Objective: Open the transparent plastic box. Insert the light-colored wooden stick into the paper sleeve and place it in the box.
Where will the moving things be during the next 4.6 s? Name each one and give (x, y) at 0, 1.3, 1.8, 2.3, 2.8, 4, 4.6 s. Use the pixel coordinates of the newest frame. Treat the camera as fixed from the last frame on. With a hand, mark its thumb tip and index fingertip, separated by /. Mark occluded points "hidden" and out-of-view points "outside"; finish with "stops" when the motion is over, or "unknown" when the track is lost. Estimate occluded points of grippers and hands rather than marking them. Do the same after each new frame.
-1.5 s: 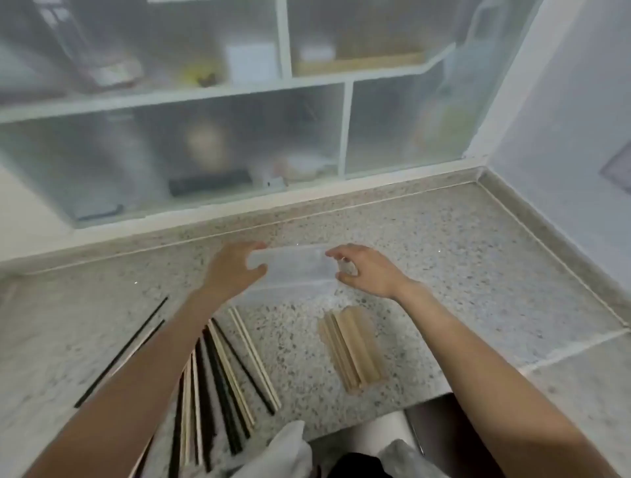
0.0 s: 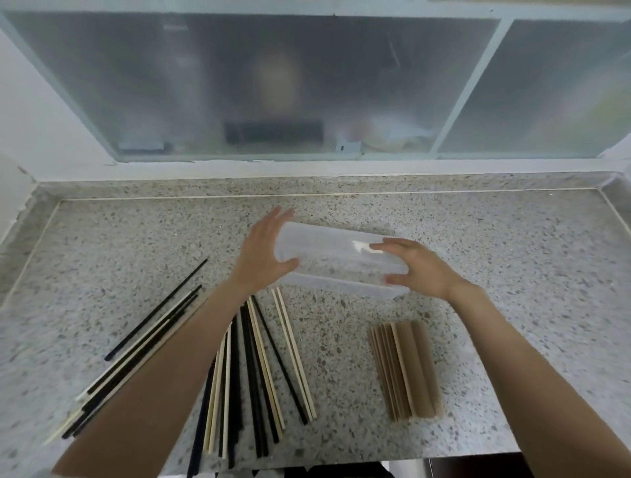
transparent plastic box: (340, 260) (343, 244) stops
light-colored wooden stick: (297, 353) (297, 353) (297, 353) (298, 352) (307, 391) (269, 439) (246, 422)
brown paper sleeve: (422, 368) (422, 368) (411, 352) (389, 360) (375, 388) (353, 432) (350, 427)
left hand: (303, 257)/(292, 207) (310, 346)/(288, 327) (306, 343)/(287, 347) (301, 336)/(282, 351) (306, 390)/(301, 402) (269, 443)/(273, 424) (250, 422)/(257, 409)
right hand: (381, 277)/(370, 244) (395, 357)/(404, 346) (389, 351)/(399, 350) (398, 349)/(393, 336) (390, 371)/(376, 358) (342, 420)/(350, 390) (337, 409)/(338, 383)

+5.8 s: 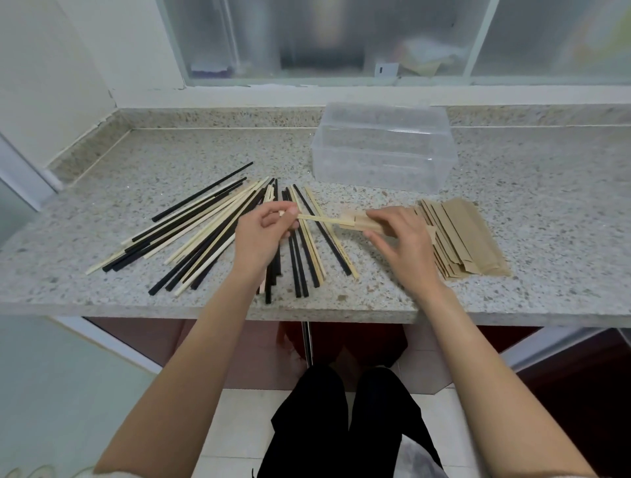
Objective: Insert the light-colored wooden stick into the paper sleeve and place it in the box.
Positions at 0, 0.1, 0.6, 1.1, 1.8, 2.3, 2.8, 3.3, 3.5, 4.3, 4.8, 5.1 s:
light-colored wooden stick: (345, 223) (361, 224) (372, 209) (370, 212) (367, 222) (360, 229) (353, 233) (354, 229) (354, 229) (367, 217) (392, 147) (376, 184)
light-colored wooden stick: (332, 234) (332, 234) (332, 234) (313, 199) (286, 207) (288, 219) (285, 219) (293, 215) (297, 215) (365, 211) (392, 144) (376, 183)
brown paper sleeve: (383, 225) (384, 227) (398, 222) (395, 224) (389, 228) (389, 232) (384, 234) (385, 232) (389, 233) (400, 224) (422, 141) (403, 185)
left hand: (293, 209)/(295, 204) (298, 207)/(295, 196) (347, 231)/(312, 231) (306, 207)/(295, 223) (269, 211)/(266, 205) (265, 220)/(268, 212) (275, 219)/(278, 211) (246, 210)/(255, 196) (251, 206)/(256, 200) (298, 191)/(306, 179) (326, 160)/(329, 146) (318, 161)/(327, 148)
right hand: (365, 231)/(367, 213) (369, 230)/(372, 212) (384, 220)/(391, 207) (381, 223)/(388, 209) (373, 228)/(375, 210) (368, 234)/(370, 215) (364, 238)/(365, 218) (366, 235)/(365, 215) (366, 235)/(366, 217) (378, 225)/(376, 204) (392, 142)/(386, 142) (392, 131)/(384, 134)

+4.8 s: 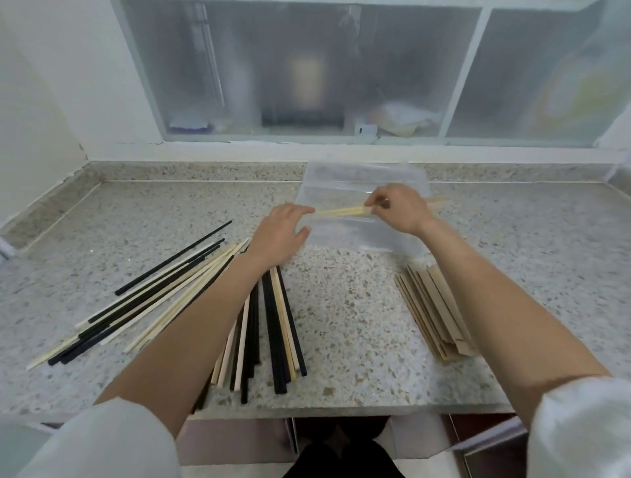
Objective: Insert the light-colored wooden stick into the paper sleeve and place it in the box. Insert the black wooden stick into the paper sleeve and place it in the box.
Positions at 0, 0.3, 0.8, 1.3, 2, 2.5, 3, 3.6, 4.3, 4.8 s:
light-colored wooden stick: (375, 210) (359, 246) stops
light-colored wooden stick: (375, 208) (359, 245) stops
brown paper sleeve: (404, 206) (387, 248) stops
black wooden stick: (291, 317) (291, 317) (291, 317) (291, 317) (367, 259) (336, 315) (302, 292) (300, 302) (284, 324) (276, 318)
brown paper sleeve: hidden hidden (447, 298) (448, 306) (448, 294) (400, 323) (371, 305) (349, 331) (376, 321) (372, 321)
left hand: (307, 225)/(311, 210) (300, 227)/(309, 213) (300, 317)/(283, 293) (324, 317)/(298, 302) (334, 291)/(337, 296) (307, 325)/(310, 315) (274, 306)/(277, 301) (273, 311)/(276, 304) (258, 321)/(264, 317) (251, 308)/(256, 305)
right hand: (375, 207)/(368, 206) (374, 200)/(367, 200) (431, 312)/(436, 303) (430, 314)/(427, 306) (468, 307)/(470, 285) (407, 333)/(422, 320) (382, 316)/(386, 317) (348, 324)/(359, 309) (388, 321)/(377, 315) (388, 318)/(372, 317)

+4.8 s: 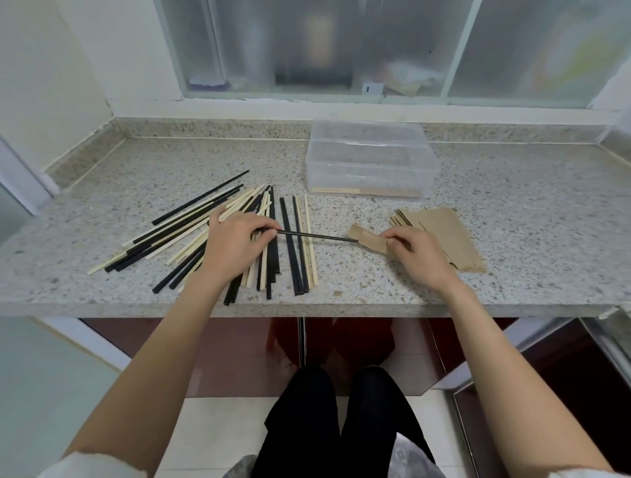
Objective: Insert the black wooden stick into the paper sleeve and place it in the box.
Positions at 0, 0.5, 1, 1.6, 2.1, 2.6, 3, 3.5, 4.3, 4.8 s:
black wooden stick: (296, 234) (298, 232) (296, 241) (300, 247) (340, 244) (358, 247) (365, 254) (371, 251) (383, 240) (394, 245)
black wooden stick: (290, 246) (290, 246) (290, 246) (290, 246) (290, 246) (290, 246) (290, 246) (290, 246) (294, 193) (327, 240)
brown paper sleeve: (377, 242) (381, 244) (383, 251) (380, 256) (377, 245) (391, 249) (397, 263) (402, 261) (416, 255) (435, 253)
left hand: (274, 226)/(278, 226) (281, 226)/(286, 224) (278, 238)/(282, 237) (296, 243)/(300, 241) (325, 242)/(321, 226) (298, 245)/(301, 232) (295, 246)/(278, 237) (300, 240)/(277, 249) (281, 210)/(282, 201) (281, 231)/(297, 229)
right hand: (391, 239)/(376, 240) (393, 237)/(379, 236) (390, 245)/(376, 243) (378, 244)/(368, 245) (356, 228)/(347, 228) (377, 232)/(368, 231) (377, 246)/(373, 242) (384, 256)/(375, 239) (392, 247)/(386, 230) (397, 255)/(395, 233)

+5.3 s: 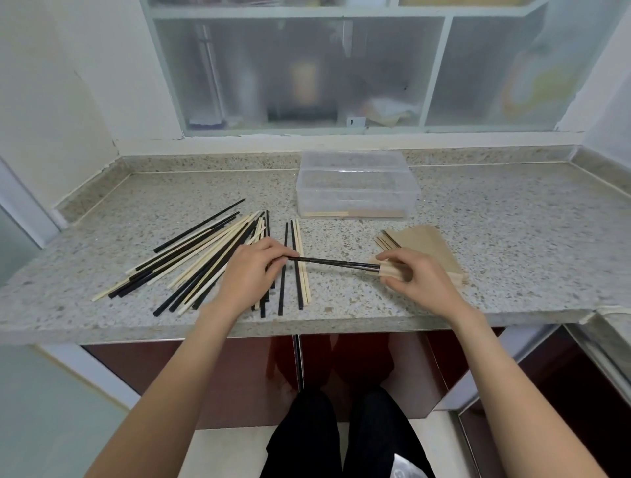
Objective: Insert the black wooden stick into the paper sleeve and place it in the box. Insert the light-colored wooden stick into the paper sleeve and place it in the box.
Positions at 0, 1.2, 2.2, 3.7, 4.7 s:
black wooden stick: (379, 268) (386, 184) (351, 207) stops
black wooden stick: (320, 261) (386, 184) (351, 208) stops
brown paper sleeve: (418, 274) (425, 185) (376, 209) stops
light-colored wooden stick: (304, 261) (304, 261) (304, 261) (304, 250) (279, 274)
brown paper sleeve: hidden hidden (413, 245) (383, 261) (374, 261)
left hand: (286, 257)/(299, 252) (304, 203)/(305, 184) (316, 268)/(307, 248) (320, 248)/(324, 244) (288, 273)/(294, 267)
right hand: (381, 280)/(376, 259) (390, 185)/(383, 179) (401, 250)/(405, 241) (385, 262)/(398, 239) (361, 272)/(358, 255)

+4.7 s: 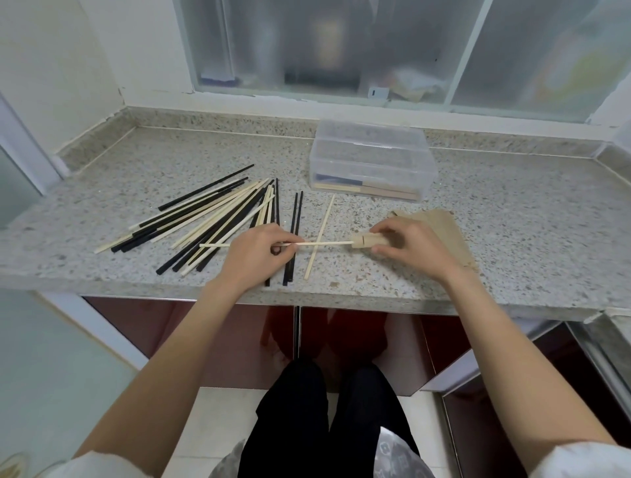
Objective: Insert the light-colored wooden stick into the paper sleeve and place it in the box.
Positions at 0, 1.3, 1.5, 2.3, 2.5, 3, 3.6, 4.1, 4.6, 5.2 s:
light-colored wooden stick: (286, 244) (374, 239) (381, 237) (398, 242) (396, 244) (394, 246) (393, 246) (389, 244) (398, 213) (363, 182)
light-colored wooden stick: (319, 238) (319, 238) (319, 238) (351, 210) (340, 228) (339, 229) (392, 242) (389, 240) (398, 210) (363, 181)
brown paper sleeve: (385, 240) (403, 242) (410, 243) (425, 248) (423, 249) (426, 250) (424, 253) (421, 251) (425, 220) (388, 186)
left hand: (296, 244)/(302, 239) (313, 225)/(319, 226) (308, 210)/(316, 214) (316, 218)/(327, 211) (312, 227)/(323, 219) (313, 225)/(323, 219) (331, 212)/(347, 190) (322, 214)/(333, 206) (322, 181)/(323, 170) (320, 178)/(319, 149)
right hand: (370, 251)/(368, 233) (385, 247)/(387, 230) (396, 248)/(399, 232) (411, 252)/(414, 237) (409, 254)/(411, 238) (407, 254)/(409, 237) (407, 255)/(409, 240) (401, 254)/(404, 239) (407, 217)/(406, 203) (370, 154)/(366, 157)

